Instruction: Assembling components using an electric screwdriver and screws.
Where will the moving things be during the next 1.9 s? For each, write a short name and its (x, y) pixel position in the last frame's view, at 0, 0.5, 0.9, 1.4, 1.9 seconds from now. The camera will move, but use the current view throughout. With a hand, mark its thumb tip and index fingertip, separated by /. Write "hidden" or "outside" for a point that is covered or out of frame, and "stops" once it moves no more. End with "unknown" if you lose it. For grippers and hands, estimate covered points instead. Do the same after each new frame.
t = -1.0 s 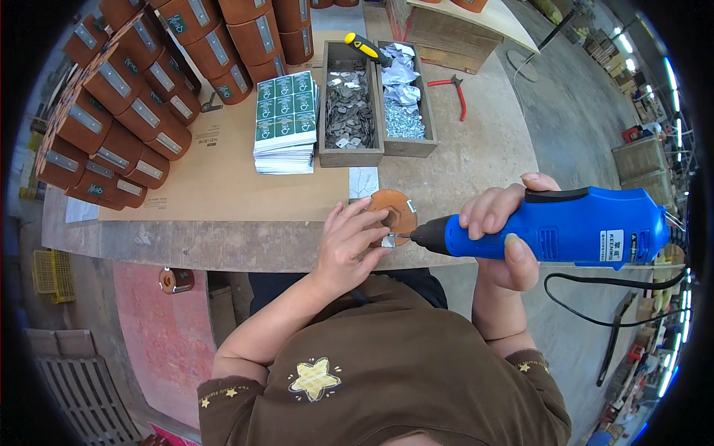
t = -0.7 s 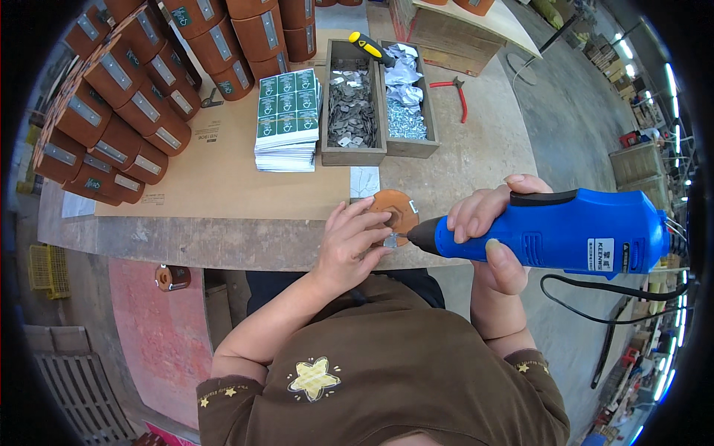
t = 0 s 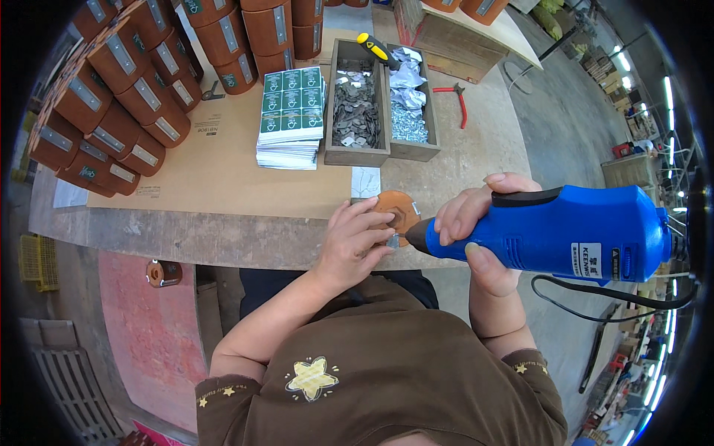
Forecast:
blue electric screwdriver: (543, 233) (536, 236) (537, 237) (533, 235) (531, 219)
right hand: (464, 251)/(499, 170) (460, 251)/(494, 176) (464, 248)/(498, 179) (453, 246)/(486, 183) (446, 238)/(474, 173)

